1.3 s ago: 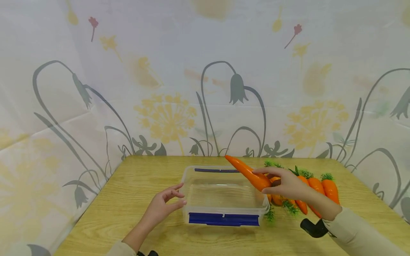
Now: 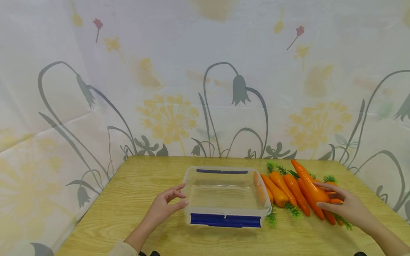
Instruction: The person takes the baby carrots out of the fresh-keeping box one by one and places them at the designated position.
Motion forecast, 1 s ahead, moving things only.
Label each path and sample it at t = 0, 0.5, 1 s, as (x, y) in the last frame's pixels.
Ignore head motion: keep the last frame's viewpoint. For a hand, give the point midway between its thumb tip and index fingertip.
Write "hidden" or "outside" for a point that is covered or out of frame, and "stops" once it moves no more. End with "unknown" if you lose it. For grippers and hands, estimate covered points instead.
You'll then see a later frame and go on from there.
orange carrot with green leaves: (312, 187) (334, 192) hidden
right hand: (316, 192) (336, 196) unknown

